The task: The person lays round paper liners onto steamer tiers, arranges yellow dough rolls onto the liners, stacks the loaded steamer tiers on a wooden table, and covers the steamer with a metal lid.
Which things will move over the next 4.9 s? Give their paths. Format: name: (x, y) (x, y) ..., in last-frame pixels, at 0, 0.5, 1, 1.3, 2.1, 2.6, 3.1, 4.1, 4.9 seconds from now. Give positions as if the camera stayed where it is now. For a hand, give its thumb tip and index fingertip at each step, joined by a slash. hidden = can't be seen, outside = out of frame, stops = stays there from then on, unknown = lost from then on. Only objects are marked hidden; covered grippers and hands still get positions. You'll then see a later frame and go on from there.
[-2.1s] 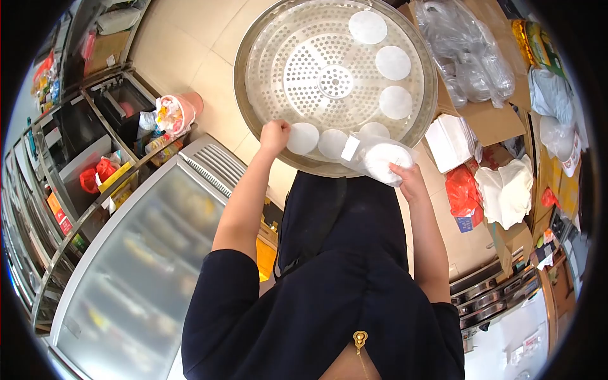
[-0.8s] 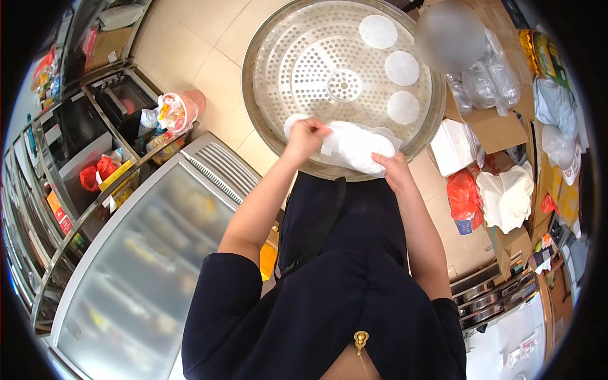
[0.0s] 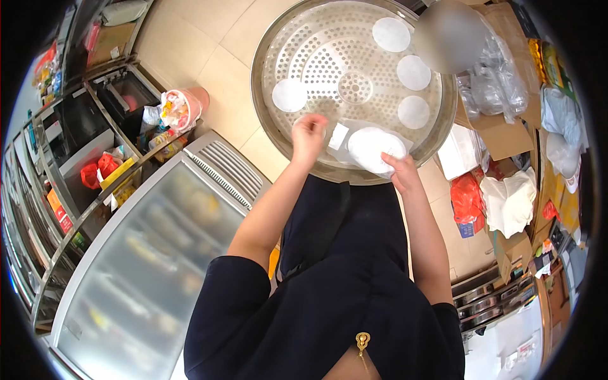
clear plastic bag of round paper liners: (372, 149) (376, 148) (381, 148) (382, 149) (382, 145) (388, 136) (393, 140) (400, 155) (406, 158)
round white paper liner: hidden (361, 141) (300, 75) (290, 59) stops
round white paper liner: hidden hidden hidden hidden (373, 136) (332, 46) (333, 28) (340, 27) (340, 27)
round white paper liner: hidden hidden hidden hidden hidden hidden hidden (379, 128) (372, 76)
left hand: (324, 121)/(324, 121) (350, 133)/(350, 129) (290, 86)/(288, 85) (281, 72)/(281, 72) (358, 132)/(358, 130) (318, 46)/(317, 46) (319, 30)/(317, 30) (367, 118)/(365, 119) (392, 152)/(393, 150)
right hand: (384, 154)/(383, 142) (382, 152)/(381, 138) (390, 153)/(390, 142) (392, 154)/(392, 143) (385, 148)/(385, 135) (396, 140)/(395, 131) (402, 144)/(400, 135) (405, 159)/(405, 148) (410, 166)/(411, 153)

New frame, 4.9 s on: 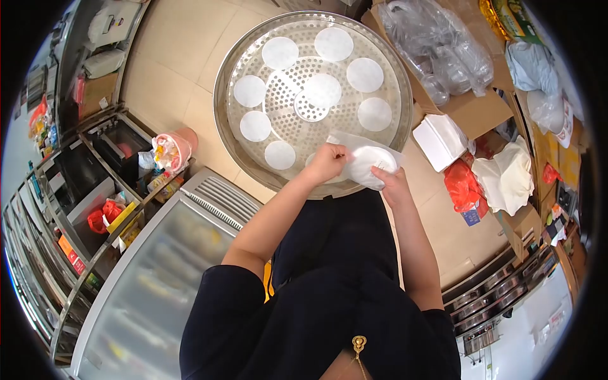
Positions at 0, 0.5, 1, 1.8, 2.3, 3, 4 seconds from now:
clear plastic bag of round paper liners: (369, 162) (370, 164) (378, 165) (360, 172) (359, 175) (371, 174) (379, 177)
round white paper liner: (364, 161) (316, 138) (311, 128) stops
round white paper liner: hidden hidden hidden hidden (354, 177) (284, 97) (287, 94)
left hand: (351, 160)/(353, 157) (302, 137)/(301, 138) (307, 144)/(306, 146) (330, 170)/(333, 161) (334, 176)/(333, 176) (272, 100)/(270, 102) (302, 105)/(297, 98)
right hand: (373, 169)/(373, 156) (378, 171)/(379, 162) (391, 174)/(389, 156) (364, 177)/(360, 157) (363, 181)/(359, 162) (380, 179)/(379, 166) (389, 182)/(388, 170)

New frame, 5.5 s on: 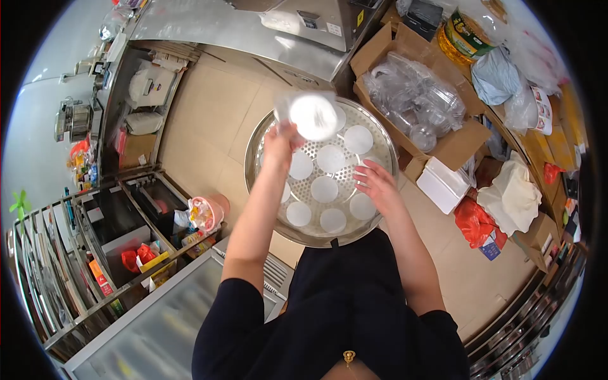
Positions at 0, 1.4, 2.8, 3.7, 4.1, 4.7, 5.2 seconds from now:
clear plastic bag of round paper liners: (310, 116) (293, 44) stops
left hand: (294, 125)/(293, 121) (333, 153)/(335, 141) (326, 150)/(325, 135) (329, 254)/(331, 248) (351, 187)/(347, 176) (348, 146)/(346, 144) (357, 180)/(349, 176)
right hand: (369, 171)/(363, 163) (414, 242)/(417, 239) (410, 259)/(413, 256) (381, 321)/(383, 319) (404, 329)/(404, 328) (405, 313)/(406, 310) (405, 322)/(405, 321)

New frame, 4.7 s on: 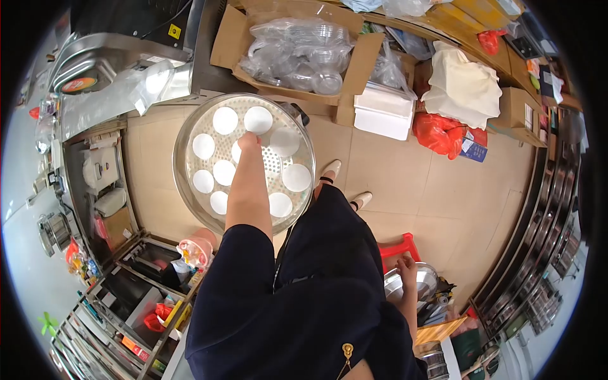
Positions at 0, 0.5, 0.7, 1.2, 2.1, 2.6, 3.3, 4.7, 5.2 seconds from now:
left hand: (252, 133)/(250, 132) (269, 159)/(261, 159) (336, 186)/(330, 182) unknown
right hand: (399, 260)/(402, 256) (406, 269)/(408, 266) (412, 273)/(412, 271) (511, 373)/(519, 372) unknown

